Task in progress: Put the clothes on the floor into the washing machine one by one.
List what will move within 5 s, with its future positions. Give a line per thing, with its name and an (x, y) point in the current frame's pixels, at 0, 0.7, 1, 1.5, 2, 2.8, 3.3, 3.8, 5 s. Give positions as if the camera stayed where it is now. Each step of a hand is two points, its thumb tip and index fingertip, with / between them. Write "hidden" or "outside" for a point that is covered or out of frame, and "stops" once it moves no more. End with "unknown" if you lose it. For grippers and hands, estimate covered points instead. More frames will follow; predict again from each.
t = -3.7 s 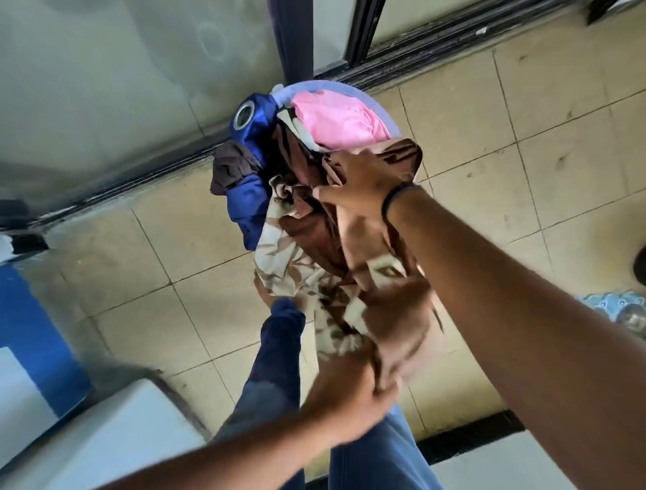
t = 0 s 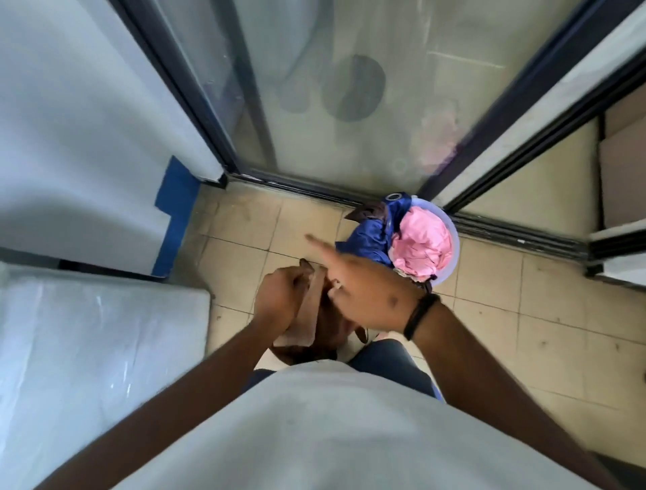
brown and cream leaf-patterned curtain: (311, 323) (260, 283) (292, 316) (293, 240) (300, 201) (243, 209) (216, 167) (266, 267) (146, 169)
left hand: (302, 275)/(308, 287) (164, 204)/(194, 216) (264, 296)/(263, 284) (273, 237)/(273, 248) (254, 197)/(242, 209) (241, 181)/(242, 193) (179, 151)/(136, 89) (248, 198)/(229, 164) (100, 127)/(88, 135)
right hand: (336, 285)/(305, 234) (329, 293)/(325, 292) (282, 251)/(294, 266) (370, 252)/(377, 180) (347, 264)/(346, 252) (348, 155)/(339, 105) (335, 264)/(329, 269) (196, 151)/(211, 162) outside

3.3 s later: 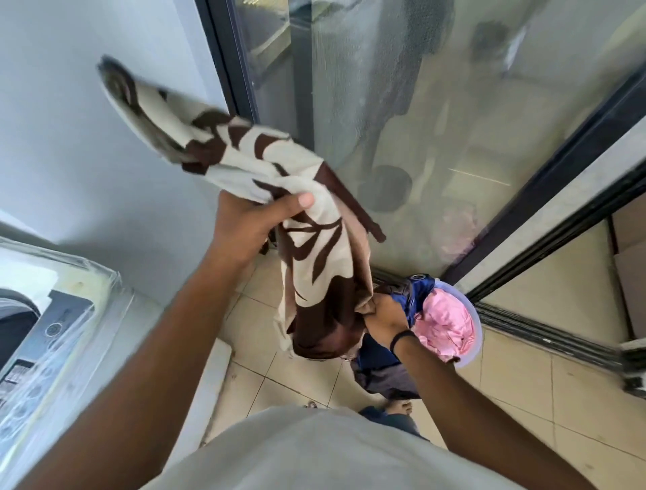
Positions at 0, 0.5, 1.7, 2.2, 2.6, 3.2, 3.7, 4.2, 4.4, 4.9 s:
brown and cream leaf-patterned curtain: (303, 217) (331, 286) (275, 213) (148, 195) (23, 239) outside (9, 329) (21, 324) (29, 324) (12, 324)
left hand: (309, 197)/(297, 165) (321, 239)/(313, 216) (255, 184)/(240, 188) (59, 120)/(42, 162) outside outside outside outside outside outside
right hand: (368, 311)/(363, 315) (311, 200)/(315, 208) (223, 141)/(222, 144) (200, 272)/(202, 214) (163, 208)/(163, 218) outside (40, 302)/(54, 277) outside outside (34, 311)/(43, 300)

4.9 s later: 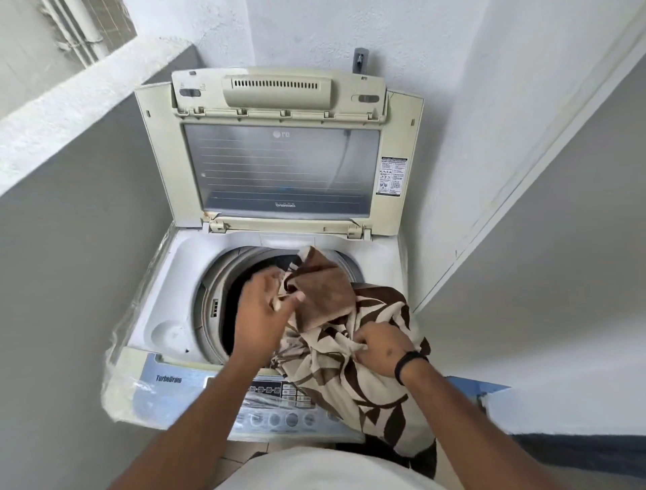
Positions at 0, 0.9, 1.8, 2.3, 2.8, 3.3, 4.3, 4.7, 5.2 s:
brown and cream leaf-patterned curtain: (343, 343) (329, 347) (309, 350) (297, 332) (279, 293) (280, 310) (284, 315) stops
left hand: (302, 297)/(282, 274) (306, 313)/(289, 292) (283, 293)/(252, 283) (275, 311)/(250, 281) (285, 350)/(294, 349) (271, 326)/(268, 304) (286, 322)/(294, 305) (345, 458)/(363, 428) outside
right hand: (358, 351)/(371, 355) (324, 369)/(333, 354) (323, 340)/(329, 343) (278, 285)/(294, 260) (306, 333)/(303, 336) (279, 327)/(269, 287) (310, 325)/(310, 324) (379, 443)/(378, 431) outside

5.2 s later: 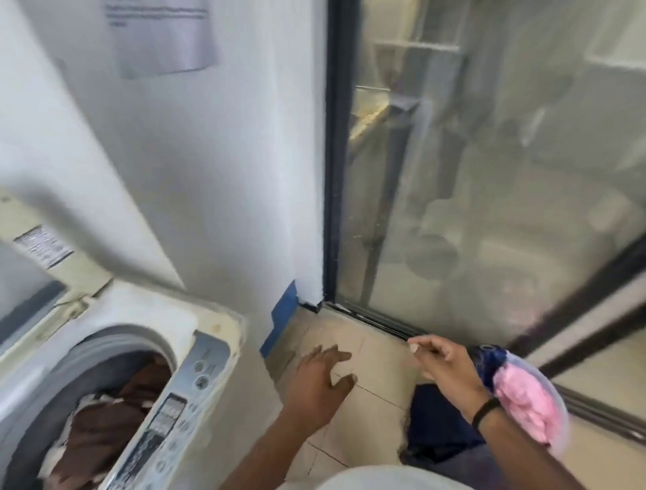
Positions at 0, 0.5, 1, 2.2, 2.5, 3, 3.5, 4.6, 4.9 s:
cream garment: (29, 331) (29, 331) (29, 331) (29, 331) (497, 424) (510, 407) (519, 427) (507, 419) (513, 453)
left hand: (354, 374)/(351, 352) (503, 424)/(490, 382) (531, 410)/(531, 388) (492, 449)/(488, 429) (494, 450)/(489, 428) (503, 402)/(492, 408) (527, 434)/(518, 431) (506, 424)/(501, 423) (536, 489)/(516, 474)
right hand: (412, 350)/(407, 349) (558, 420)/(553, 421) (598, 461)/(597, 459) (499, 431)/(494, 422) (510, 429)/(503, 421) (504, 411)/(497, 406) (525, 390)/(523, 397) (517, 395)/(510, 408) (501, 446)/(508, 446)

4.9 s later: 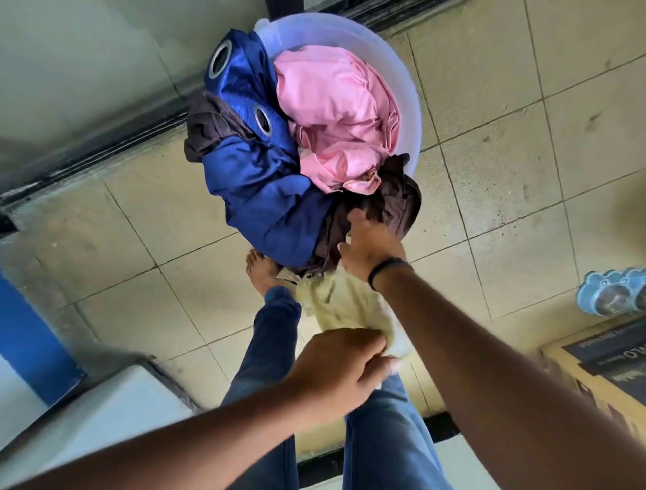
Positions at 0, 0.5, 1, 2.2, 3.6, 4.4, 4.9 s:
cream garment: (348, 303) (330, 301) (142, 404) hidden hidden hidden hidden
left hand: (396, 357)/(361, 362) (320, 299)/(324, 283) (42, 486)/(82, 391) unknown
right hand: (342, 242)/(352, 225) (320, 309)/(305, 289) unknown

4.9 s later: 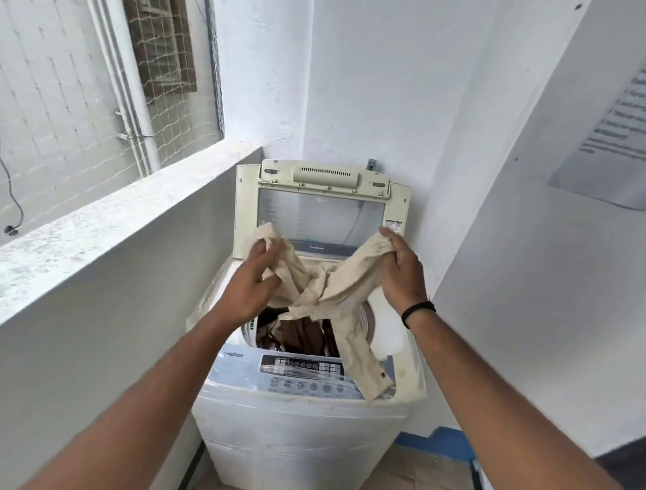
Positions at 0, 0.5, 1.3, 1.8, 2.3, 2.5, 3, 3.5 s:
cream garment: (325, 288) (312, 357) (320, 341) (303, 332) (303, 332) (303, 332) hidden hidden
left hand: (276, 279)/(282, 242) (289, 344)/(293, 316) (295, 287)/(297, 277) (356, 329)/(358, 314) outside outside outside outside
right hand: (392, 255)/(380, 231) (371, 331)/(361, 324) (345, 285)/(336, 282) (409, 346)/(412, 336) outside outside outside outside

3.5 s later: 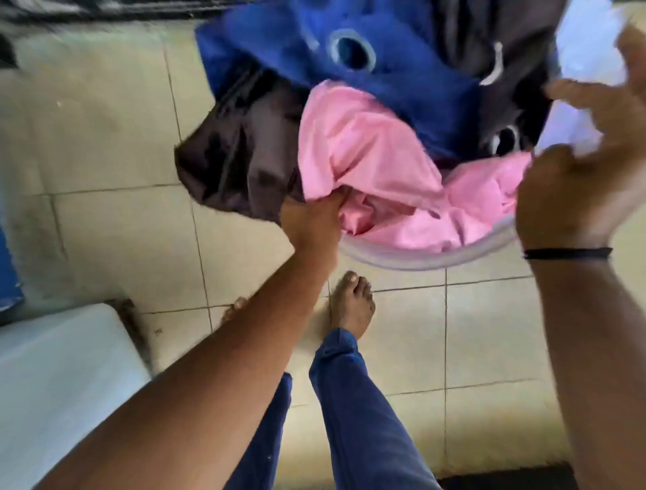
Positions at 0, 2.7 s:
translucent lavender plastic bucket: (444, 192) outside
pink cloth: (389, 177) (640, 113)
right hand: (637, 160)/(619, 119) outside

